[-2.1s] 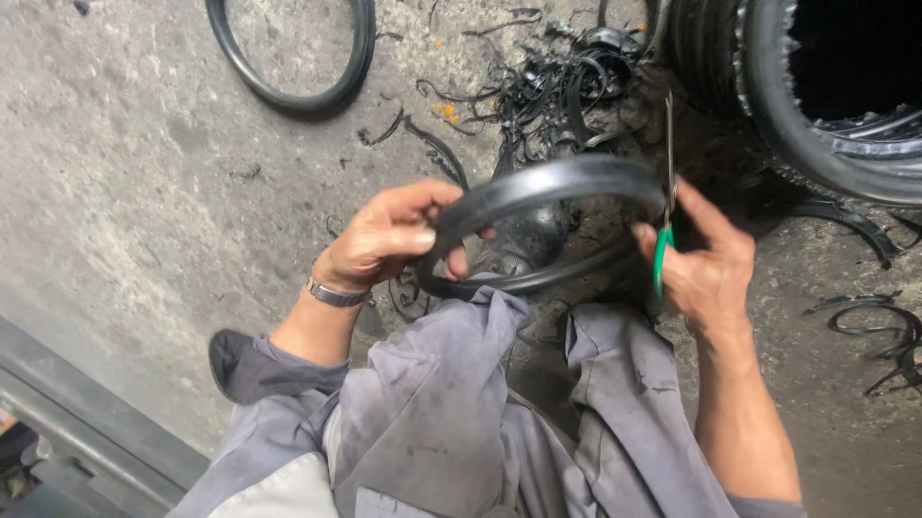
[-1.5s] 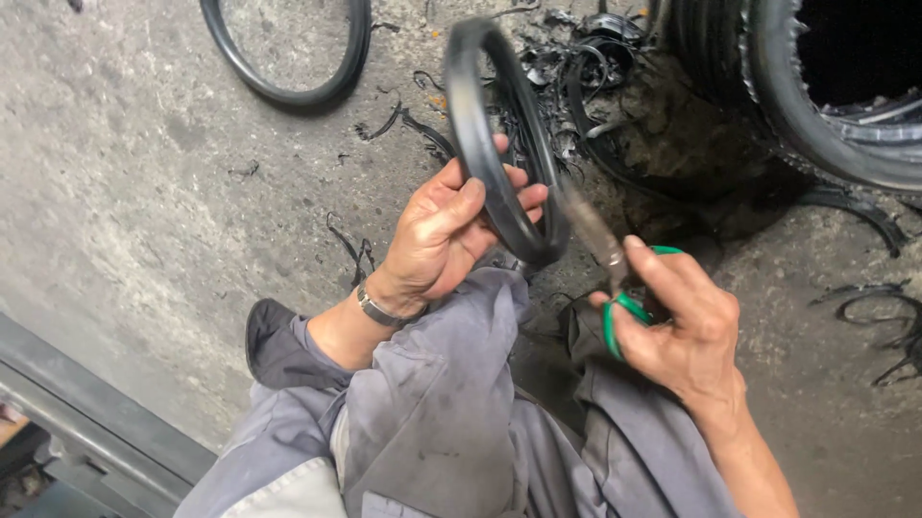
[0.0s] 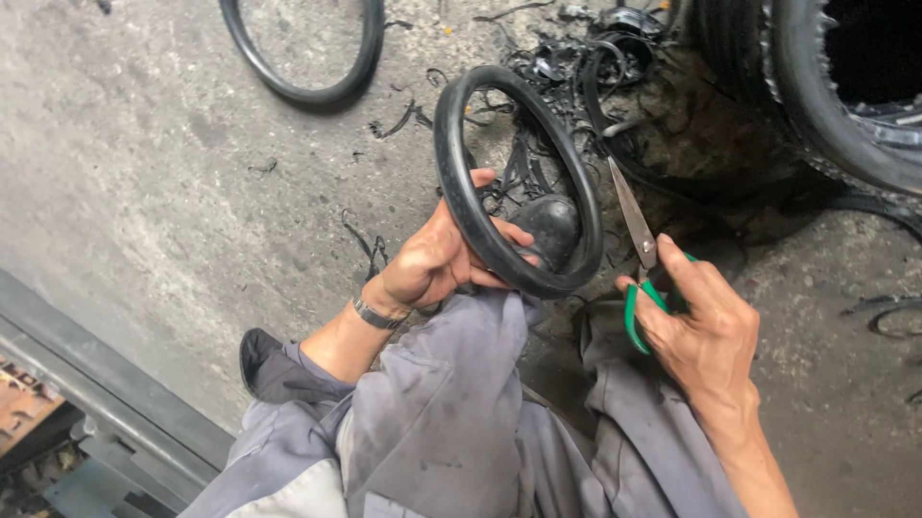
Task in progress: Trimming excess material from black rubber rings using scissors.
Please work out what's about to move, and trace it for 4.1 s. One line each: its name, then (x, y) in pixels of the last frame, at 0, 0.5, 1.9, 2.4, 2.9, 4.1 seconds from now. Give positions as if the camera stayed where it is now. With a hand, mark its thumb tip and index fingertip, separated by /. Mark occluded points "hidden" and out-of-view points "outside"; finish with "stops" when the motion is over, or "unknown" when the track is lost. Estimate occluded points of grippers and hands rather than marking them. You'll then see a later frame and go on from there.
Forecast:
green-handled scissors: (647, 250) (659, 250) (676, 247) (667, 253) (663, 255) (615, 287)
black rubber ring: (519, 181) (478, 160) (332, 142) outside outside outside
black rubber ring: (879, 65) (879, 65) (879, 65) (879, 65) (879, 65) (630, 21)
left hand: (461, 234)/(490, 175) (403, 153)/(409, 156) (372, 194)/(393, 185) (267, 49)/(244, 24) (365, 44)/(344, 23) (517, 28)/outside
right hand: (625, 284)/(663, 236) (636, 283)/(676, 237) (654, 272)/(693, 239) (645, 284)/(683, 249) (643, 286)/(680, 250) (610, 313)/(625, 277)

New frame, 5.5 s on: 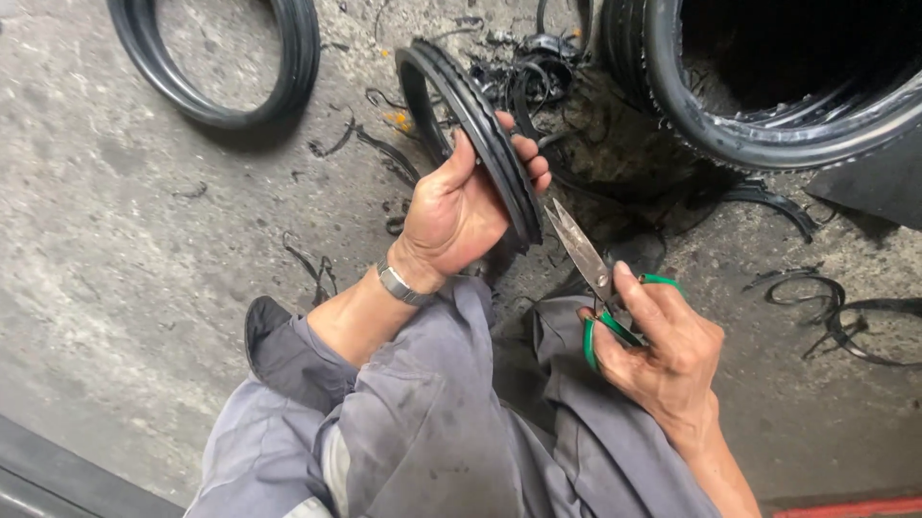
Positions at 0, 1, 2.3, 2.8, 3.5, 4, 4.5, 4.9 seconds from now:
green-handled scissors: (602, 281) (578, 264) (583, 250) (582, 250) (569, 257) stops
black rubber ring: (470, 144) (473, 127) (481, 122) (481, 129) (471, 135) (473, 130) (474, 133) (477, 142)
left hand: (455, 130)/(507, 116) (455, 115)/(511, 117) (469, 127)/(524, 117) (475, 129)/(529, 122) (440, 119)/(512, 146) (436, 109)/(517, 114) (444, 114)/(518, 121) (462, 123)/(531, 134)
right hand: (597, 311)/(619, 266) (576, 305)/(596, 252) (574, 288)/(597, 238) (569, 280)/(593, 237) (557, 286)/(586, 244) (564, 297)/(585, 244) (556, 292)/(581, 246) (553, 290)/(578, 243)

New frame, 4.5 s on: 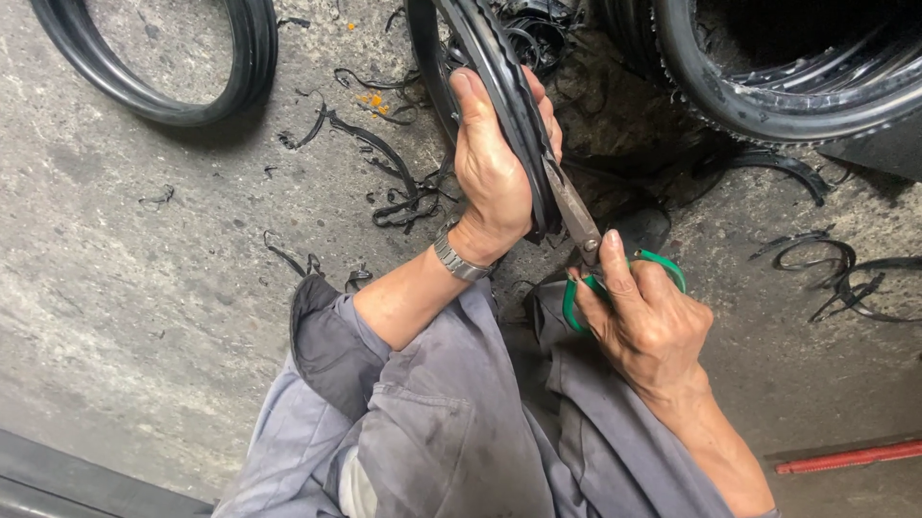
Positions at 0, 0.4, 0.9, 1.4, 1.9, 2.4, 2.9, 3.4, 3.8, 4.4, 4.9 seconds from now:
green-handled scissors: (589, 245) (589, 242) (589, 245) (590, 245) (599, 259) (599, 252) (595, 250) (594, 248) (595, 245) (609, 247) (599, 264)
black rubber ring: (483, 101) (484, 110) (488, 116) (491, 122) (492, 109) (492, 105) (494, 108) (496, 115) (497, 120) (514, 129) (491, 108)
left hand: (452, 82)/(537, 88) (471, 92)/(550, 103) (488, 115)/(556, 126) (495, 130)/(560, 138) (443, 68)/(536, 78) (468, 77)/(551, 86) (480, 88)/(556, 101) (487, 105)/(561, 120) (498, 117)/(564, 129) (528, 143)/(582, 158) (439, 72)/(534, 80)
right hand: (574, 279)/(605, 233) (572, 278)/(603, 230) (573, 281)/(606, 234) (575, 283)/(605, 235) (586, 293)/(619, 245) (582, 285)/(616, 239) (577, 286)/(612, 238) (578, 282)/(611, 235) (579, 281)/(611, 231) (591, 288)/(626, 239) (593, 301)/(618, 252)

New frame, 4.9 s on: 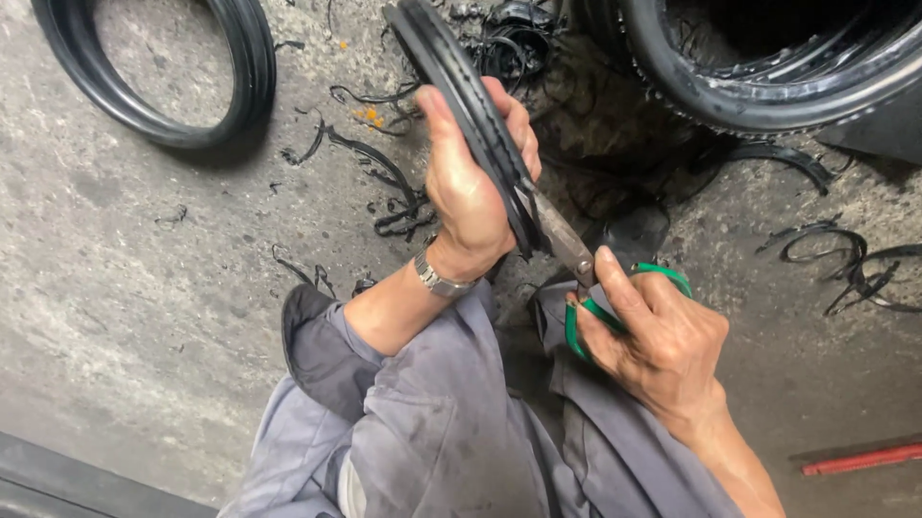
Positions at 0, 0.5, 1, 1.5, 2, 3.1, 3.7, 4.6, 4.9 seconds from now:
black rubber ring: (467, 127) (459, 129) (459, 131) (468, 142) (471, 149) (479, 148) (464, 133) (472, 136) (475, 141)
left hand: (415, 97)/(505, 98) (416, 96)/(497, 94) (428, 105)/(507, 103) (450, 127)/(522, 128) (464, 141)/(530, 144) (413, 94)/(498, 93) (402, 92)/(488, 87) (436, 112)/(516, 108) (448, 120)/(520, 122)
right hand: (581, 303)/(598, 254) (576, 297)/(596, 243) (571, 293)/(592, 239) (567, 290)/(590, 237) (566, 290)/(589, 236) (577, 302)/(600, 247) (577, 300)/(593, 243) stops

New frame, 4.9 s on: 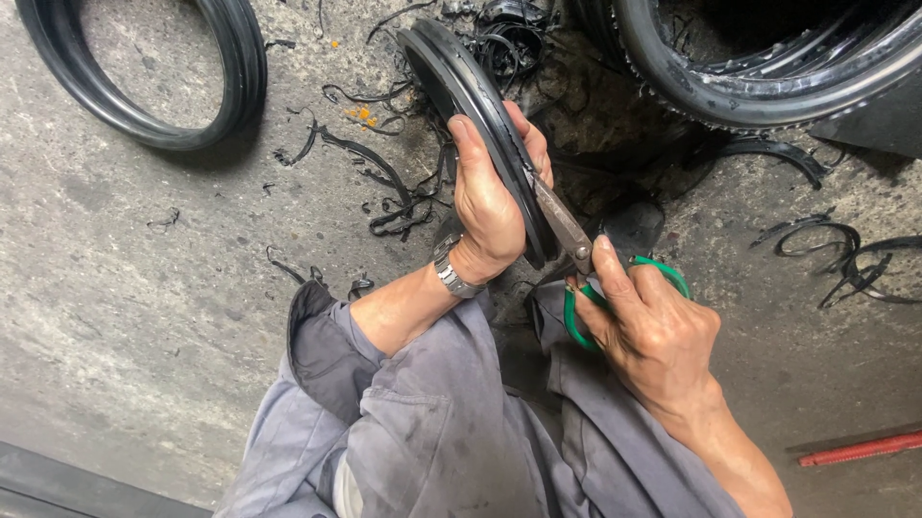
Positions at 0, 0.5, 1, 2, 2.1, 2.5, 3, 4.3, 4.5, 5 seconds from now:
green-handled scissors: (582, 252) (583, 253) (613, 236) (594, 253) (591, 250) (588, 242) (592, 232) (590, 247) (590, 246) (627, 243)
black rubber ring: (478, 142) (488, 152) (506, 162) (481, 98) (480, 97) (481, 94) (496, 101) (492, 107) (496, 109) (512, 117)
left hand: (452, 121)/(524, 123) (472, 142)/(539, 143) (478, 168)/(542, 192) (445, 99)/(527, 100) (445, 100)/(525, 101) (462, 106)/(529, 103) (495, 125)/(546, 120) (485, 128)/(540, 127) (494, 139)/(547, 140) (493, 147)/(546, 155)
right hand: (576, 299)/(597, 240) (572, 294)/(599, 239) (596, 281)/(622, 237) (587, 294)/(611, 241) (584, 293)/(609, 237) (583, 284)/(605, 232) (580, 275)/(608, 221) (580, 291)/(607, 234) (580, 293)/(610, 233) (594, 271)/(645, 225)

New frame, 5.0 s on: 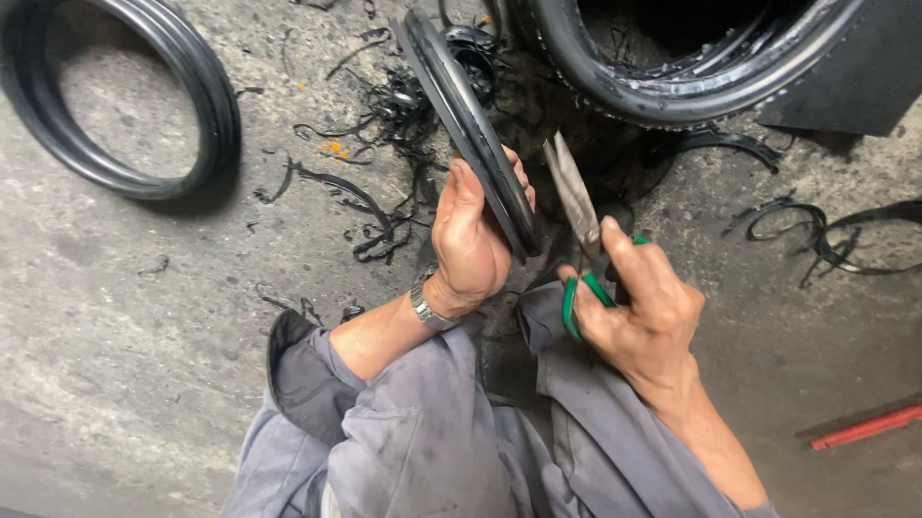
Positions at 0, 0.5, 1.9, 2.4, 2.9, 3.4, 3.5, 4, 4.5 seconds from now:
green-handled scissors: (592, 237) (570, 248) (573, 269) (574, 257) (572, 255) (578, 256) stops
black rubber ring: (468, 135) (478, 136) (430, 156) (471, 140) (471, 139) (477, 136) (479, 134) (486, 142) (514, 157)
left hand: (454, 165)/(505, 165) (472, 166)/(518, 154) (361, 158)/(430, 97) (463, 169)/(505, 130) (477, 179)/(510, 139) (495, 188)/(521, 147) (496, 189)/(522, 148) (516, 207)/(540, 171) (510, 221)/(541, 155)
right hand: (567, 267)/(604, 218) (568, 294)/(589, 236) (570, 299)/(588, 251) (574, 297)/(596, 242) (575, 303)/(595, 245) (580, 300)/(597, 244) (580, 300)/(597, 244) (579, 297)/(596, 241) (574, 292)/(600, 238)

